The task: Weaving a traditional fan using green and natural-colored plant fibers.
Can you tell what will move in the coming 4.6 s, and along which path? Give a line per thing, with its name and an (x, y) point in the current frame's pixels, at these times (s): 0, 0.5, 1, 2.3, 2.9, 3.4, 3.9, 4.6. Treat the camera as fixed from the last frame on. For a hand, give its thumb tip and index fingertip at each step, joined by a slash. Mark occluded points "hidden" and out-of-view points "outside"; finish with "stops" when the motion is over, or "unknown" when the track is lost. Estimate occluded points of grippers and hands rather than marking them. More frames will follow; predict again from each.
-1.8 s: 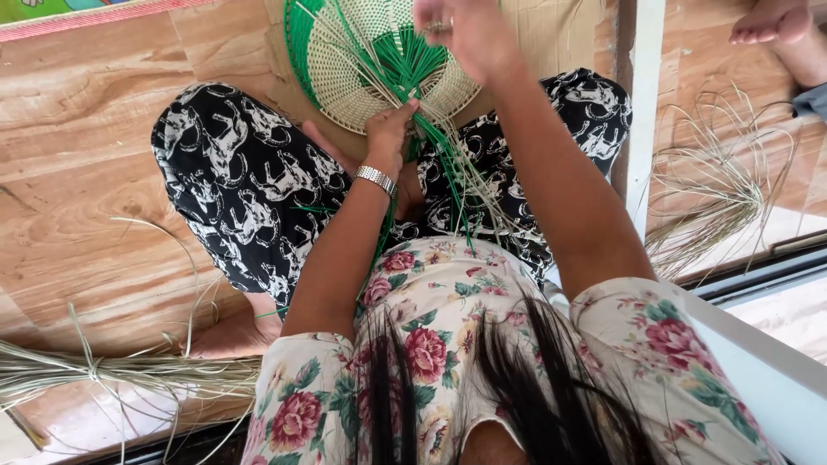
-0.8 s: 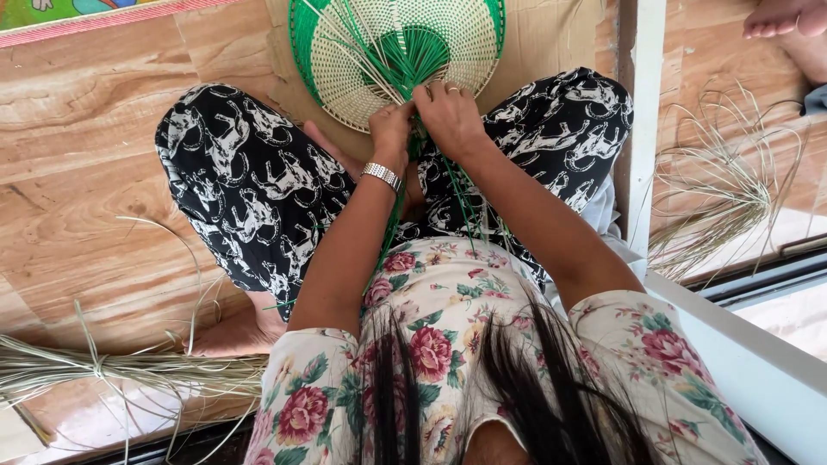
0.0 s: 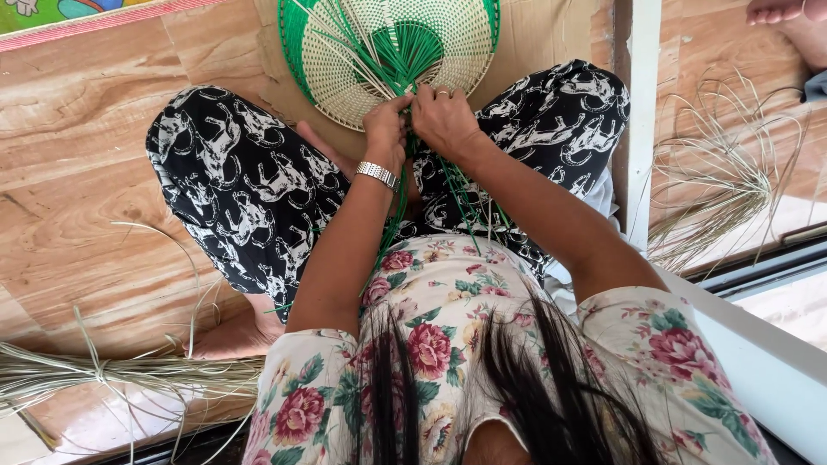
left hand: (404, 96)/(406, 102) (414, 93)/(416, 105) (423, 98)/(413, 110) (420, 115)/(412, 110) (422, 111)/(419, 113) (418, 114)/(416, 109) (419, 121)/(420, 109) (418, 116)/(411, 117)
right hand: (427, 104)/(429, 97) (443, 111)/(446, 122) (435, 113)/(421, 123) (426, 108)/(422, 98) (441, 113)/(436, 112) (410, 112)/(420, 81) (438, 128)/(442, 125) (480, 59)/(452, 79)

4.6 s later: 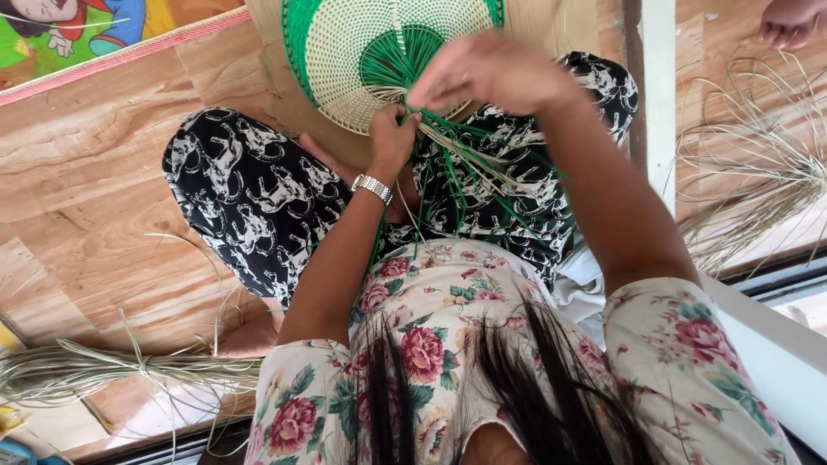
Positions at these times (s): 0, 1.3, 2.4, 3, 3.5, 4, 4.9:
left hand: (416, 119)/(409, 120) (414, 114)/(411, 114) (414, 112)/(410, 118) (417, 116)/(414, 117) (408, 108)/(412, 111) (412, 102)/(409, 117) (422, 108)/(413, 117)
right hand: (461, 71)/(437, 91) (402, 57)/(388, 65) (411, 97)/(410, 90) (349, 63)/(357, 67) (410, 93)/(398, 75) (432, 109)/(435, 113) (439, 122)/(425, 139)

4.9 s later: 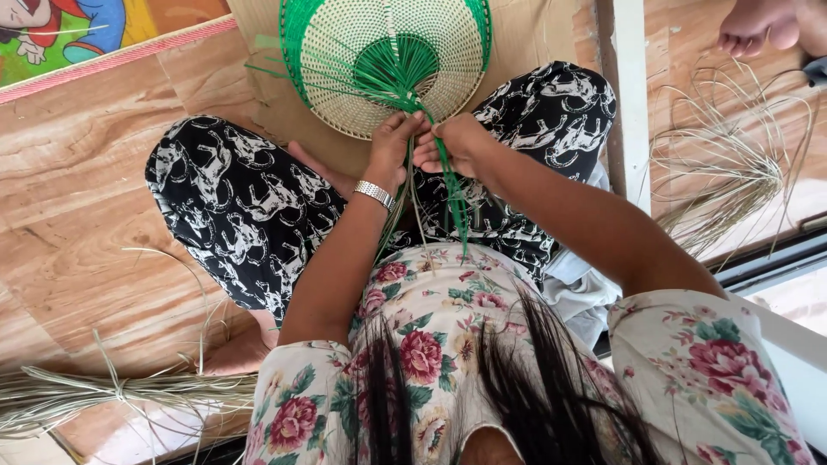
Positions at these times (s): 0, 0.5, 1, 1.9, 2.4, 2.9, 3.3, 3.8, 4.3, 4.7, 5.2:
left hand: (420, 110)/(412, 119) (427, 120)/(418, 115) (424, 126)/(423, 125) (424, 115)/(416, 123) (419, 115)/(415, 120) (414, 126)/(409, 124) (404, 116)/(405, 125) (398, 134)/(408, 144) (391, 124)/(400, 117) (402, 130)/(399, 127) (399, 135)/(396, 141)
right hand: (437, 124)/(424, 140) (426, 145)/(420, 157) (417, 113)/(421, 115) (536, 74)/(529, 74) (430, 127)/(427, 128) (426, 120)/(425, 127) (421, 121)/(427, 129) (416, 123)/(423, 126) (415, 119)/(418, 120) (414, 121)/(427, 120) (417, 124)/(433, 115)

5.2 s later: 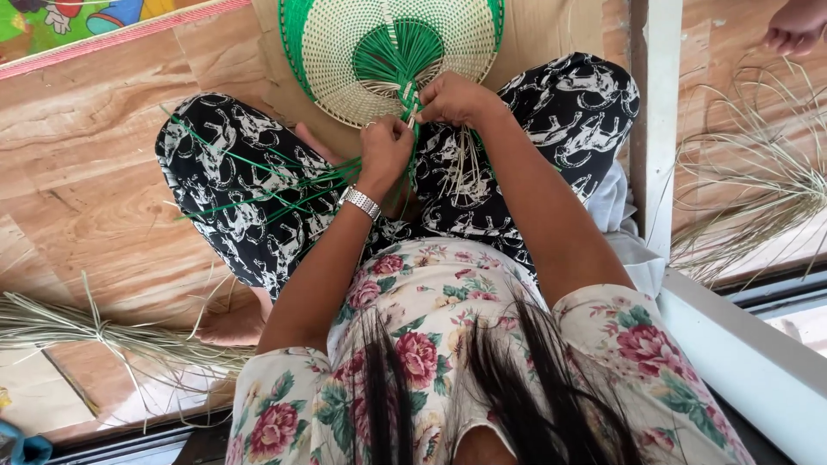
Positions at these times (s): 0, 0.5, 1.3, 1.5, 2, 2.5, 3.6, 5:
green and cream woven fan: (392, 50) (403, 39) (416, 33) (428, 22) (430, 22) (424, 19) (411, 13) (414, 27)
left hand: (404, 131)/(401, 137) (435, 89)/(430, 107) (452, 101)/(430, 85) (457, 133)/(449, 99) (444, 184)/(450, 150) (430, 110)/(426, 111) (426, 101)/(424, 99) (415, 106)/(413, 113)
right hand: (424, 121)/(440, 114) (426, 120)/(424, 110) (422, 116)/(445, 117) (428, 105)/(453, 110) (429, 104)/(446, 108) (438, 105)/(454, 109) stops

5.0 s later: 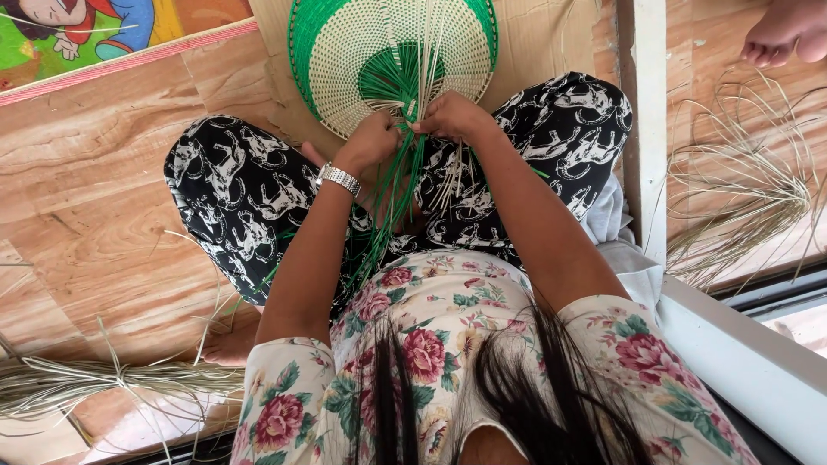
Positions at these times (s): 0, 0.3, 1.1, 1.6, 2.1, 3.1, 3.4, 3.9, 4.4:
left hand: (397, 132)/(396, 138) (394, 131)/(396, 136) (455, 166)/(459, 178) (428, 98)/(431, 95) (405, 151)/(399, 165) (395, 130)/(402, 124) (401, 115)/(402, 120) (403, 116)/(404, 120) (400, 122)/(400, 127)
right hand: (414, 130)/(432, 131) (417, 125)/(430, 127) (410, 120)/(432, 125) (417, 134)/(425, 126) (413, 128)/(420, 128) (414, 130)/(423, 129) (410, 133)/(422, 132) stops

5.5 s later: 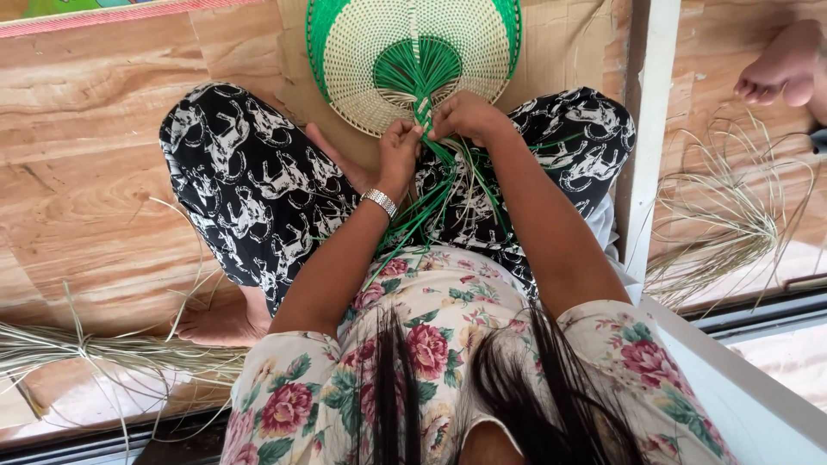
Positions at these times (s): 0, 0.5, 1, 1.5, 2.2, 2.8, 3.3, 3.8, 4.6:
left hand: (418, 130)/(419, 131) (420, 140)/(420, 144) (419, 147)/(419, 152) (421, 149)/(419, 152) (425, 135)/(424, 139) stops
right hand: (429, 138)/(434, 129) (438, 156)/(438, 151) (420, 157)/(442, 150) (427, 168)/(446, 161) (440, 99)/(458, 107) (422, 114)/(443, 123) (440, 106)/(442, 103) stops

